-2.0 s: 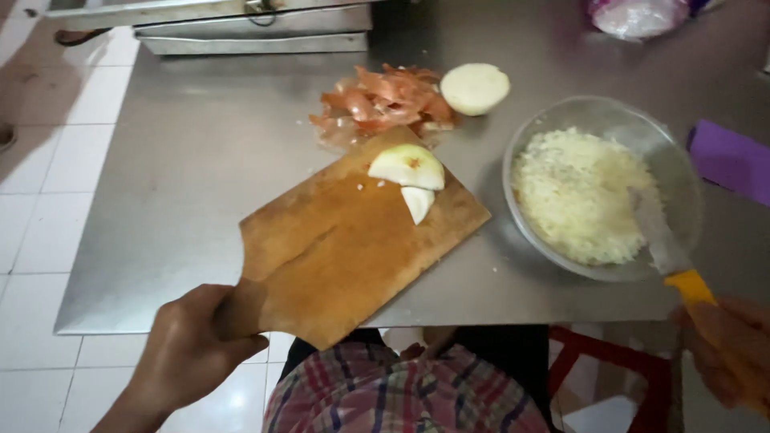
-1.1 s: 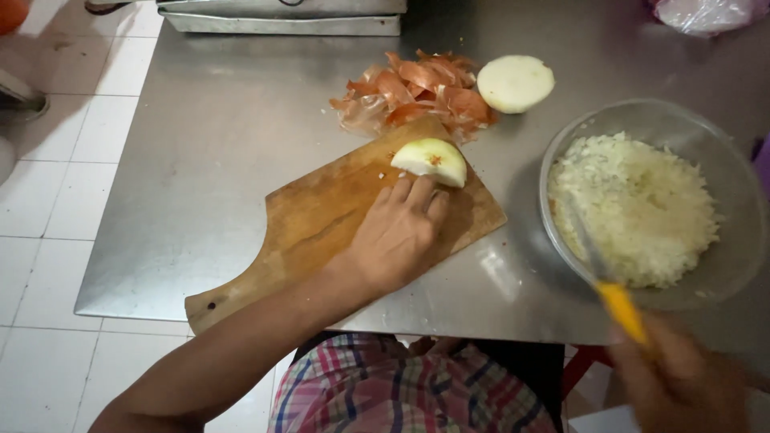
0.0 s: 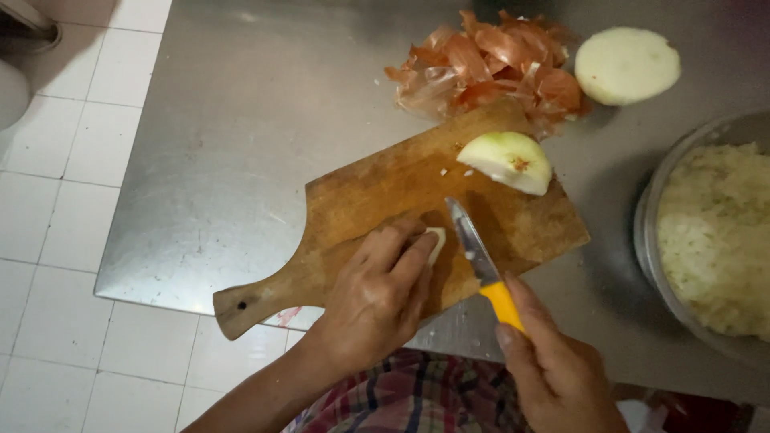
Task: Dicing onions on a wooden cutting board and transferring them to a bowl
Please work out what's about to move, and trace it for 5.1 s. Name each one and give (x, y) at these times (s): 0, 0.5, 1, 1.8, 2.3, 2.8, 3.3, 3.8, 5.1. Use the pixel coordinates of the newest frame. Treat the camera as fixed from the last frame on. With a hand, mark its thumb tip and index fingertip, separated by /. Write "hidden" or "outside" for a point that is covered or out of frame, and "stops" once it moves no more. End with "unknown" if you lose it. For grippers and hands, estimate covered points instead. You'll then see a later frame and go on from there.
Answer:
yellow-handled knife: (491, 284) (523, 301) (554, 318) (470, 285) (481, 302) (489, 293) (481, 296) (471, 290) (465, 300)
left hand: (431, 263)/(434, 229) (447, 252)/(442, 220) (437, 257)/(435, 226) (436, 255)/(440, 237) (439, 259)/(439, 241) (428, 255)/(431, 230) (430, 253)/(435, 236) (439, 251)/(438, 236) (429, 253)/(433, 236)

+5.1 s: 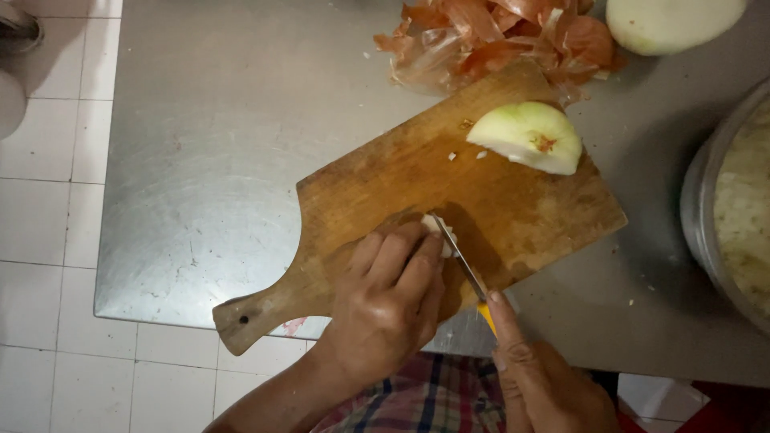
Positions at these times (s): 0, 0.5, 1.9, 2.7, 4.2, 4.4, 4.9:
yellow-handled knife: (482, 301) (468, 271) (455, 273) (448, 278) (522, 297) (522, 287) (507, 276)
small white onion piece: (437, 235) (436, 233) (434, 243) (428, 241) (459, 242) (457, 236) (459, 229)
left hand: (439, 257)/(442, 237) (435, 259)/(440, 243) (430, 254)/(424, 257) (421, 256)/(409, 271) (456, 268)/(460, 226) (454, 258)/(457, 240) (479, 247)/(467, 237)
right hand: (502, 348)/(491, 302) (489, 336)/(477, 296) (475, 337)/(461, 258) (480, 351)/(454, 267) (537, 359)/(531, 283) (541, 354)/(531, 280) (527, 347)/(513, 270)

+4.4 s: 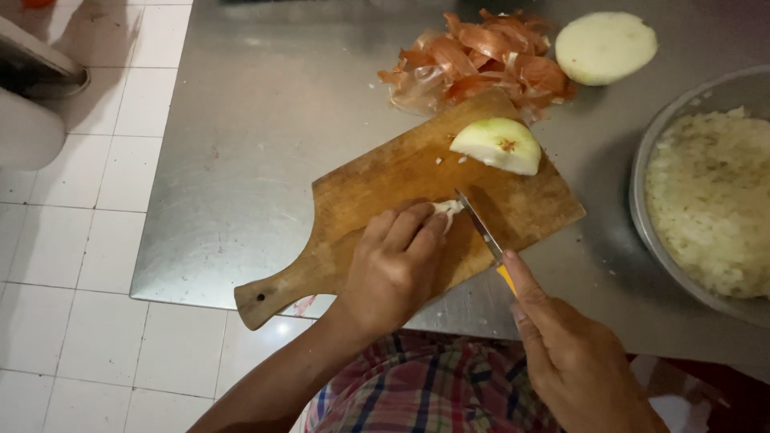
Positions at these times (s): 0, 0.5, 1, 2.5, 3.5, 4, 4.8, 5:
yellow-handled knife: (502, 263) (491, 258) (485, 260) (487, 248) (469, 244) (467, 258) (467, 256) (472, 262)
left hand: (442, 231)/(444, 216) (462, 222)/(452, 214) (454, 218)/(442, 234) (451, 213)/(448, 223) (440, 215)/(442, 224) (431, 221)/(434, 228) (430, 216)/(435, 211) (428, 216)/(436, 215)
right hand: (520, 321)/(509, 256) (510, 321)/(495, 252) (511, 325)/(492, 256) (504, 302)/(490, 242) (486, 312)/(470, 239) (486, 317)/(475, 249) (480, 303)/(472, 241) (487, 309)/(477, 247)

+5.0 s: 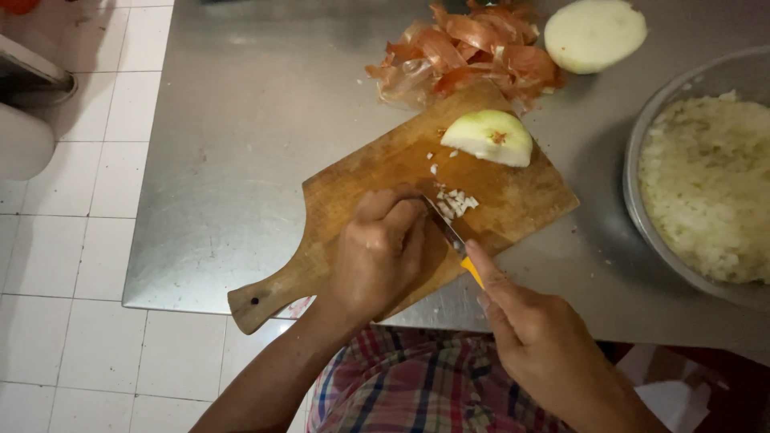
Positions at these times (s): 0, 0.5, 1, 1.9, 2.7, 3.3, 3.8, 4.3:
yellow-handled knife: (466, 257) (471, 254) (445, 228) (463, 251) (444, 259) (473, 237) (464, 218) (462, 263)
left hand: (419, 212)/(427, 211) (421, 211)/(423, 210) (422, 218)/(426, 210) (409, 219)/(416, 217) (408, 222)/(417, 223) (409, 183)/(410, 184) (415, 181)/(414, 179) (419, 211)/(423, 218)
right hand: (482, 304)/(470, 242) (489, 304)/(477, 240) (474, 300)/(452, 224) (479, 303)/(466, 238) (463, 307)/(448, 244) (485, 286)/(480, 219) (479, 266)/(468, 200) (476, 312)/(465, 247)

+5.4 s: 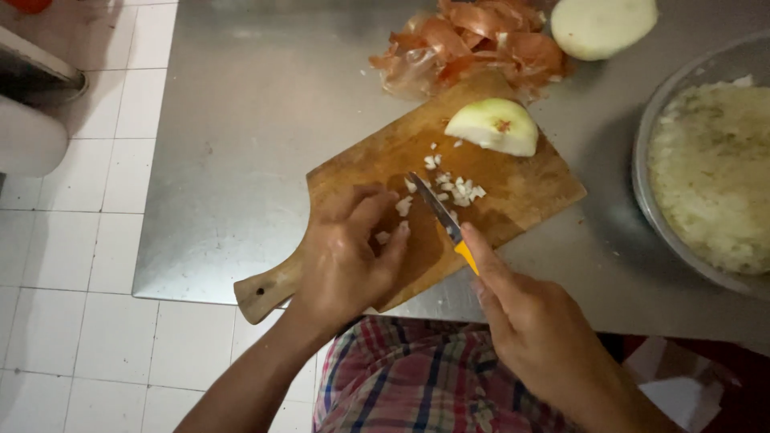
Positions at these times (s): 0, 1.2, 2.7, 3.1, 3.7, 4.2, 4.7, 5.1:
yellow-handled knife: (460, 243) (439, 255) (440, 250) (428, 246) (426, 255) (427, 265) (420, 262) (418, 261)
left hand: (403, 224)/(397, 194) (393, 213)/(402, 213) (386, 223)/(398, 208) (384, 216)/(392, 217) (383, 213)/(387, 224) (374, 222)/(384, 220) stops
right hand: (479, 290)/(465, 228) (451, 300)/(441, 237) (477, 319)/(443, 246) (463, 310)/(435, 238) (448, 304)/(433, 240) (445, 315)/(431, 251) (441, 309)/(427, 243) (435, 310)/(424, 244)

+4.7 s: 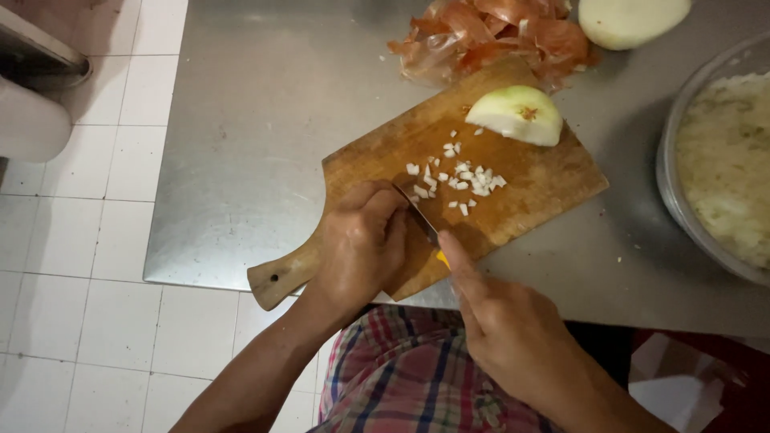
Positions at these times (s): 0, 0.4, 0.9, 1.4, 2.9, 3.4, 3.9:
yellow-handled knife: (439, 249) (437, 248) (448, 247) (443, 253) (450, 247) (454, 228) (479, 247)
left hand: (394, 206)/(406, 201) (395, 203)/(403, 204) (397, 208)/(399, 198) (399, 201)/(393, 214) (405, 198)/(405, 202) (420, 181)/(423, 186) (433, 139)/(441, 107)
right hand: (460, 297)/(447, 230) (454, 297)/(444, 231) (464, 292)/(452, 229) (458, 298)/(449, 234) (470, 288)/(458, 228) (475, 291)/(463, 215) (497, 302)/(497, 242)

